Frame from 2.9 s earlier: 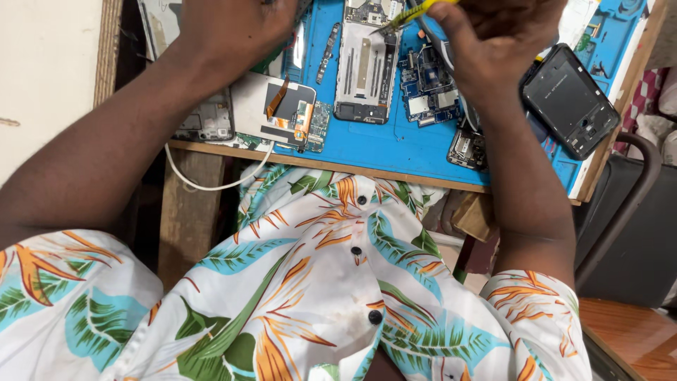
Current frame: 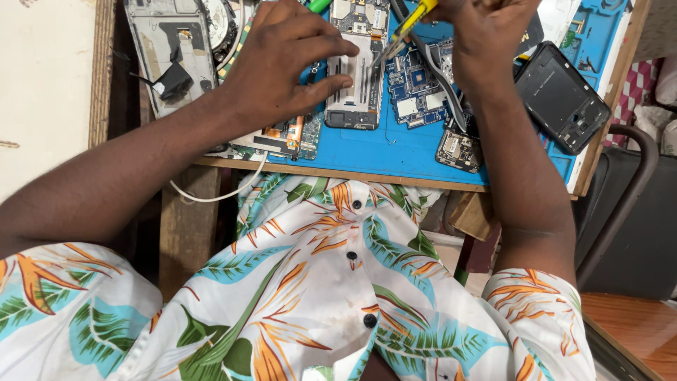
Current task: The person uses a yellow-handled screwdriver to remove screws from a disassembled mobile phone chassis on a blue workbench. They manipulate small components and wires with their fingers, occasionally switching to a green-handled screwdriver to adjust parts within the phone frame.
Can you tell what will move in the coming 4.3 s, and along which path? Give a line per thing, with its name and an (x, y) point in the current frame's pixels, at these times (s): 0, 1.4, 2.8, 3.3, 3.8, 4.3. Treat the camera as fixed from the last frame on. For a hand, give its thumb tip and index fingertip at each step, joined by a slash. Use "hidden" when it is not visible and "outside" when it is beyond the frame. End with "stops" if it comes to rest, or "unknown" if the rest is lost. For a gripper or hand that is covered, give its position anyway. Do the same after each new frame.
yellow-handled screwdriver: hidden (423, 15) (433, 18) (448, 11) (448, 29) (447, 26)
left hand: (340, 85)/(343, 57) (352, 95)/(349, 85) (349, 87)/(347, 81) (352, 64)/(351, 51) (353, 67)/(348, 56) (352, 64)/(347, 49)

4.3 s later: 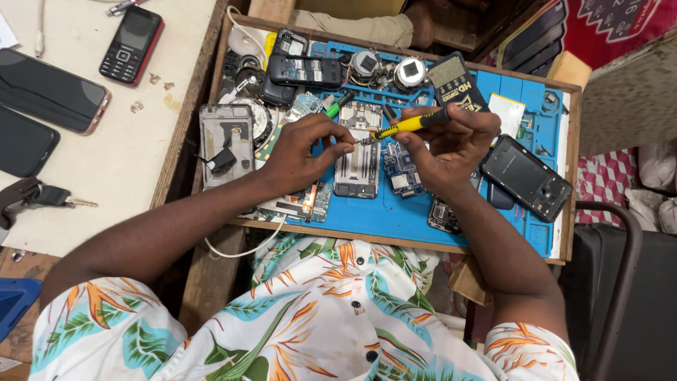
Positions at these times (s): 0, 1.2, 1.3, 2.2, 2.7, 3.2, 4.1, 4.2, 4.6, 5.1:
yellow-handled screwdriver: (409, 124) (419, 123) (423, 111) (406, 100) (398, 106) (400, 105) (389, 102) (391, 101) (393, 101) (403, 97)
left hand: (350, 151)/(347, 142) (348, 154)/(351, 131) (345, 158)/(351, 129) (340, 178)/(349, 154) (339, 177)/(347, 155) (339, 177)/(346, 155) (337, 172)/(343, 150) stops
right hand: (402, 140)/(451, 111) (409, 133)/(461, 108) (412, 122)/(458, 95) (403, 112)/(426, 87) (390, 120)/(412, 92) (394, 118)/(413, 96) (387, 113)/(402, 86) (390, 109)/(404, 85) (391, 110)/(403, 87) (395, 108)/(420, 86)

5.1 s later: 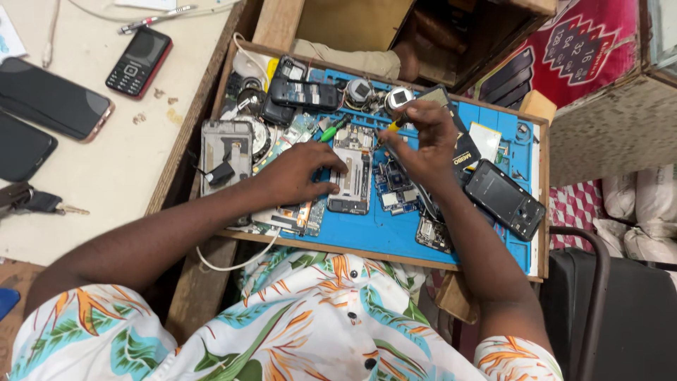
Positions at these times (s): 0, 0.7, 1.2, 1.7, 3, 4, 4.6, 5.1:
yellow-handled screwdriver: (395, 126) (393, 127) (396, 126) (383, 135) (386, 130) (381, 133) stops
right hand: (388, 135)/(410, 116) (384, 133)/(408, 119) (395, 133)/(417, 118) (385, 143)/(399, 125) (380, 137)/(402, 127) (380, 142)/(395, 132) (381, 140)/(396, 129) (390, 135)/(395, 126)

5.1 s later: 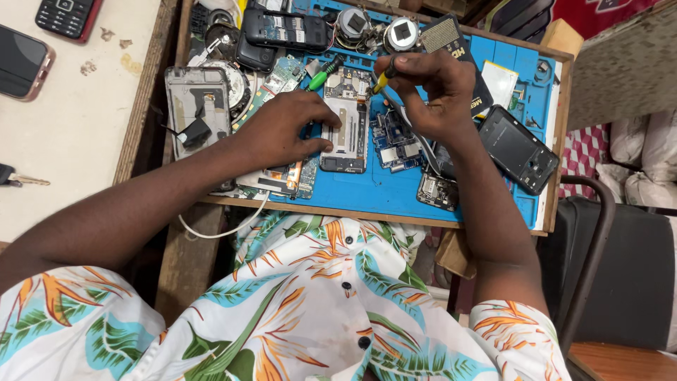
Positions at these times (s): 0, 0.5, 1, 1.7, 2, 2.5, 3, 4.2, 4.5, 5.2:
yellow-handled screwdriver: (383, 78) (384, 73) (384, 81) (385, 74) (387, 79) (384, 88) (401, 79) (420, 67) (410, 64) hidden
green-handled screwdriver: (318, 79) (318, 79) (318, 79) (318, 79) (318, 79) (318, 79) (306, 92) (315, 96) (324, 97) (324, 97)
left hand: (326, 150)/(332, 126) (328, 151)/(333, 129) (329, 154)/(333, 130) (328, 152)/(333, 130) (329, 150)/(332, 126) (307, 111)/(302, 89) (304, 109)/(310, 91) (304, 119)/(308, 100) (316, 131)/(320, 118) (321, 139)/(322, 126)
right hand: (391, 78)/(398, 67) (378, 81)/(404, 67) (379, 83)/(405, 66) (390, 82)/(403, 61) (379, 90)/(401, 68) (386, 100)/(405, 76) (391, 92)/(426, 65) (413, 80)/(461, 50) (422, 68)/(462, 35) (422, 62)/(439, 53)

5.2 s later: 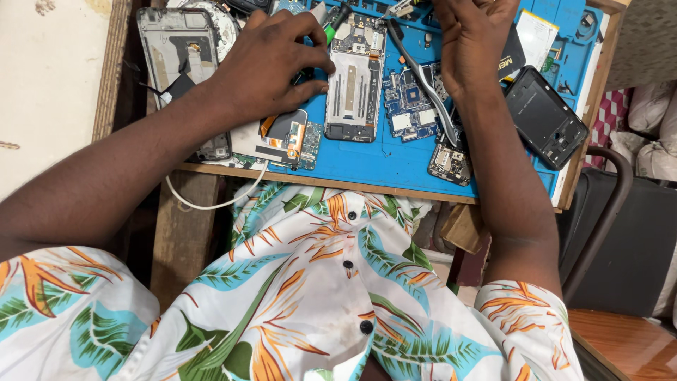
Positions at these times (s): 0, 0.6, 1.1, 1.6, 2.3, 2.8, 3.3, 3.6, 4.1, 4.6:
green-handled screwdriver: (329, 32) (329, 32) (322, 20) stops
left hand: (322, 90)/(323, 73) (319, 90)/(325, 79) (314, 73)/(319, 58) (322, 77)/(326, 63) (322, 85)/(325, 61) (323, 88)/(327, 59) (324, 88)/(329, 58) (320, 70)/(327, 32) stops
right hand: outside outside (449, 1)/outside outside (418, 2)/(424, 3) (426, 2)/outside outside (423, 4)/outside (425, 2)/outside (421, 4)/outside

